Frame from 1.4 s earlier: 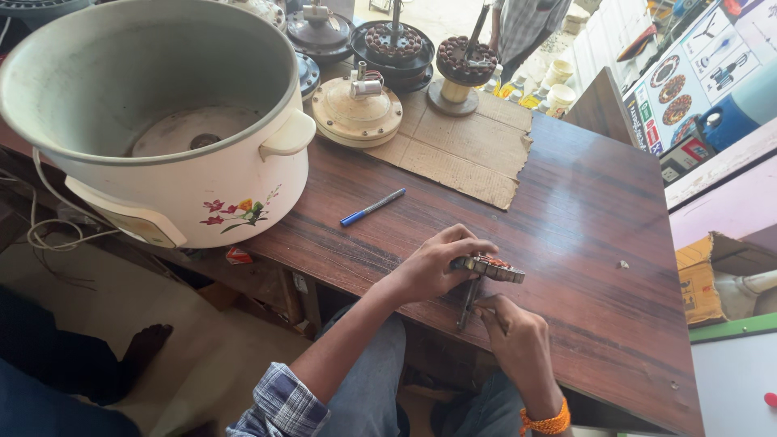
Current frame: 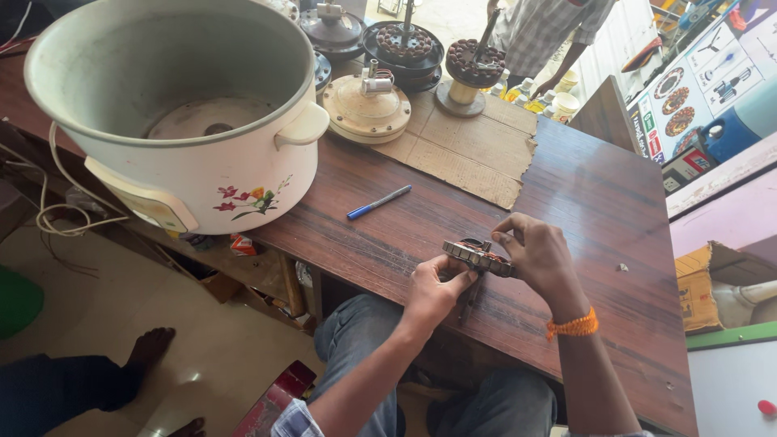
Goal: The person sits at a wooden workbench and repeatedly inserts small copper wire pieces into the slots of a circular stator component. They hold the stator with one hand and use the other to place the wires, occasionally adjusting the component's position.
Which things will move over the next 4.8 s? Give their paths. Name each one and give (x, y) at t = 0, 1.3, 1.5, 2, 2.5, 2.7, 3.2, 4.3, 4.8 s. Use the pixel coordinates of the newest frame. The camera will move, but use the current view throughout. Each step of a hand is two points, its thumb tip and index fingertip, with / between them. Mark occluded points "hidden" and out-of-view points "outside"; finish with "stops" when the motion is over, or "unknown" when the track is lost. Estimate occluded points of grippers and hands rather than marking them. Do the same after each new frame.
circular copper-wound stator with metal shaft: (481, 259) (492, 267) (492, 266) (491, 262) (483, 262) (485, 263) (486, 257) (502, 266) (497, 267)
left hand: (474, 273)/(470, 272) (483, 278)/(507, 254) (481, 277)/(505, 252) (479, 273)/(489, 243) (466, 315)/(484, 293) (467, 309)/(479, 297) (479, 280)/(479, 279) (499, 281)/(509, 244) (489, 277)/(501, 254)
right hand: (500, 236)/(502, 235) (482, 312)/(483, 307) (481, 311)/(483, 307) (480, 315)/(481, 312) (484, 328)/(481, 317) (509, 337)/(504, 319) (504, 251)/(505, 248) (544, 240)/(546, 242) (544, 265)/(540, 266)

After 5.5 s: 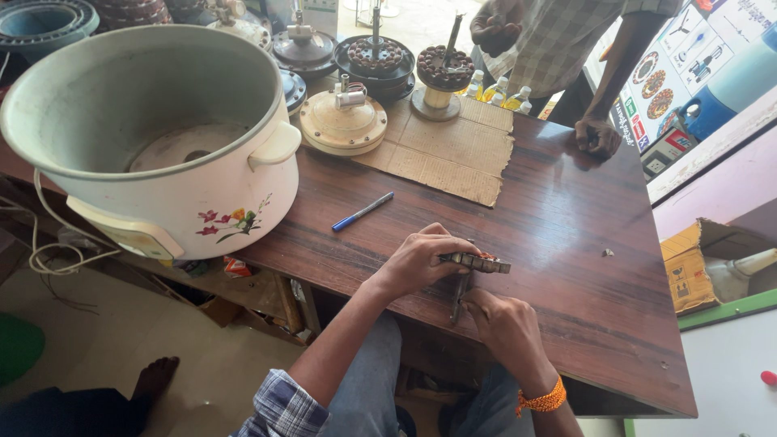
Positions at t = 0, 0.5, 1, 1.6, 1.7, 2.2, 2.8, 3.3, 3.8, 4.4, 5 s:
circular copper-wound stator with metal shaft: (475, 262) (470, 259) (468, 255) (480, 263) (479, 262) (480, 262) (482, 261) (478, 254) (473, 253) (484, 253) (487, 251)
left hand: (467, 271)/(478, 247) (456, 301)/(463, 292) (464, 271)/(462, 271) (481, 275)/(491, 218) (476, 275)/(489, 212) (469, 272)/(495, 252) (481, 279)/(492, 247) (467, 306)/(473, 298) (472, 273)/(473, 277) (482, 278)/(484, 278) (480, 260)/(479, 264)
right hand: (466, 304)/(466, 299) (487, 327)/(487, 319) (480, 233)/(481, 232) (521, 233)/(526, 232) (523, 239)/(527, 240) (479, 297)/(478, 287) (487, 329)/(483, 323) (483, 342)/(489, 342) (481, 239)/(483, 237) (492, 237)/(493, 237) (509, 223)/(517, 226)

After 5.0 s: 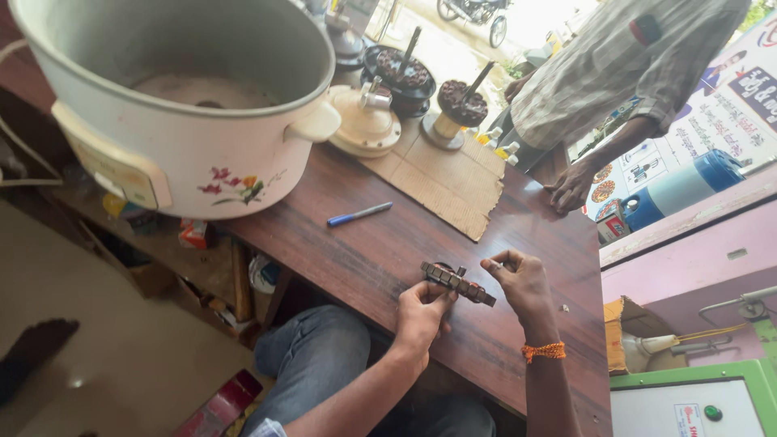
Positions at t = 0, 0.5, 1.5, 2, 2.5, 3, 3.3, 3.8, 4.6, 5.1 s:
circular copper-wound stator with metal shaft: (458, 283) (462, 291) (453, 288) (458, 290) (455, 291) (442, 293) (440, 292) (451, 282) stops
left hand: (456, 290)/(453, 294) (448, 299)/(474, 280) (437, 292)/(457, 276) (449, 301)/(460, 279) (447, 308)/(461, 283) (430, 313)/(444, 285) (425, 311)/(441, 285) (420, 236)/(415, 165) outside (406, 281)/(415, 233)
right hand: (484, 262)/(490, 267) (491, 271)/(495, 270) (436, 337)/(431, 333) (421, 340)/(419, 336) (407, 340)/(407, 340) (414, 313)/(410, 315) (428, 303)/(424, 311) (436, 294)/(432, 297) (431, 301)/(428, 303) (442, 295)/(437, 300)

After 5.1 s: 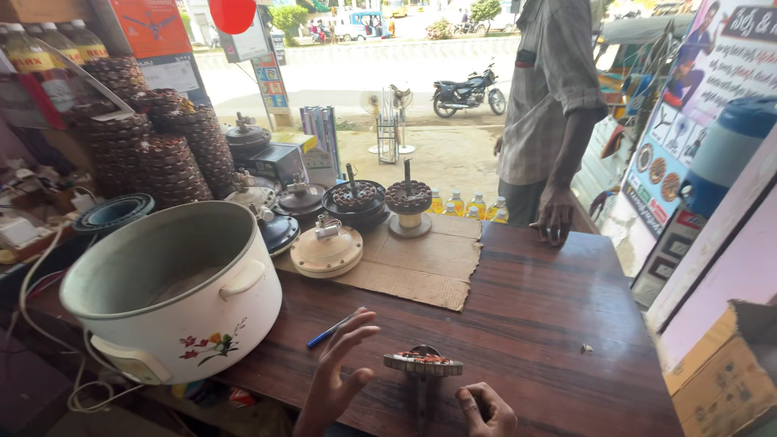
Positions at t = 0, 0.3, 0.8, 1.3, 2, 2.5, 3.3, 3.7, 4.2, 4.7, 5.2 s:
circular copper-wound stator with metal shaft: (422, 364) (422, 364) (422, 364) (422, 364) (422, 364) (430, 361) (440, 357) (437, 358) (427, 361) (437, 363) (428, 359)
left hand: (377, 375)/(378, 328) (396, 336)/(353, 283) (378, 287)/(314, 244) (343, 342)/(348, 322) (432, 421)/(443, 400) (448, 413)/(443, 399) (443, 389)/(449, 390) (439, 379)/(442, 387) (429, 373)/(431, 347) (440, 377)/(443, 351) (426, 385)/(438, 355)
right hand: (460, 377)/(459, 384) (477, 382)/(473, 385) (480, 393)/(476, 400) (477, 401)/(478, 409) (469, 429)/(470, 424) (492, 419)/(494, 414) (447, 338)/(450, 344) (460, 331)/(469, 332) (495, 322)/(503, 323) (473, 381)/(477, 383) (455, 417)/(455, 408)

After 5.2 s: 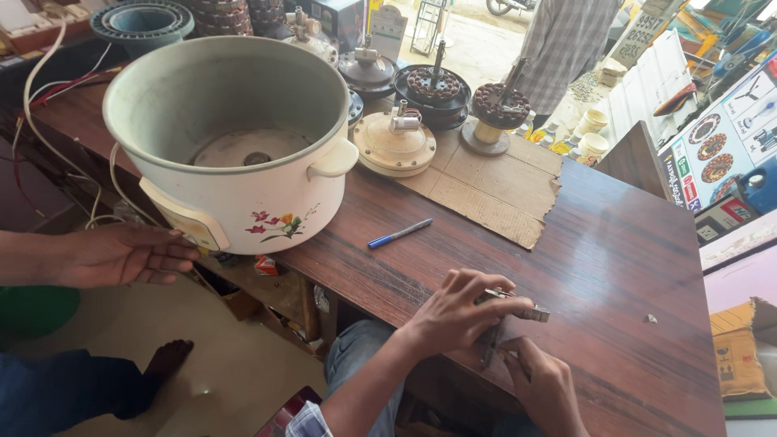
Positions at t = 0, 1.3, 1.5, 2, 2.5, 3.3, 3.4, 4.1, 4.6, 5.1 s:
left hand: (496, 325)/(526, 304) (500, 315)/(493, 314) (508, 326)/(500, 315) (508, 328)/(528, 295) (500, 324)/(532, 304) (492, 351)/(509, 338) (490, 355)/(501, 344) (507, 326)/(504, 325) (520, 331)/(531, 294) (505, 328)/(532, 303)
right hand: (504, 354)/(506, 346) (536, 279)/(539, 278) (549, 286)/(552, 285) (565, 317)/(562, 316) (513, 355)/(509, 350) (514, 395)/(509, 385) (523, 398)/(519, 387) (528, 281)/(532, 278) (560, 286)/(566, 285) (542, 342)/(542, 338)

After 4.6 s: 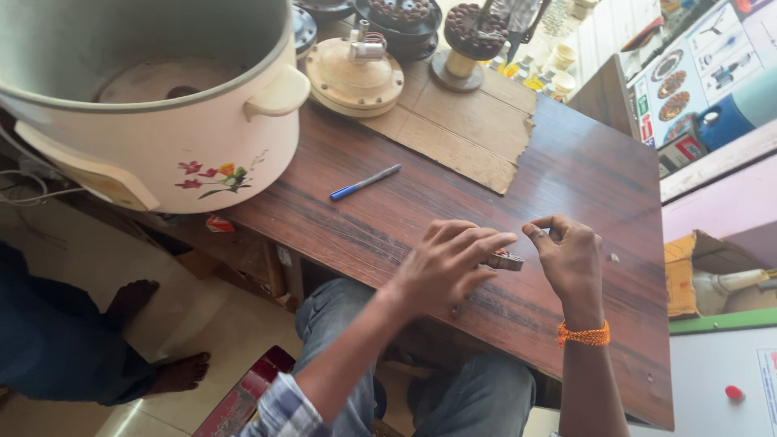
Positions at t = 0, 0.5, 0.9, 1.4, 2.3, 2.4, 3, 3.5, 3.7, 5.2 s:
left hand: (490, 274)/(502, 237) (473, 272)/(501, 246) (472, 271)/(505, 239) (462, 298)/(468, 291) (477, 261)/(472, 259) (477, 263)/(472, 260) (479, 271)/(501, 239) (479, 270)/(501, 241) (477, 271)/(499, 222) (477, 288)/(470, 282)
right hand: (529, 226)/(534, 225) (510, 283)/(510, 279) (476, 302)/(473, 293) (500, 334)/(497, 325) (508, 221)/(514, 219) (511, 220)/(517, 217) (542, 255)/(544, 253) (503, 292)/(503, 287) (517, 286)/(518, 285) (502, 271)/(506, 265)

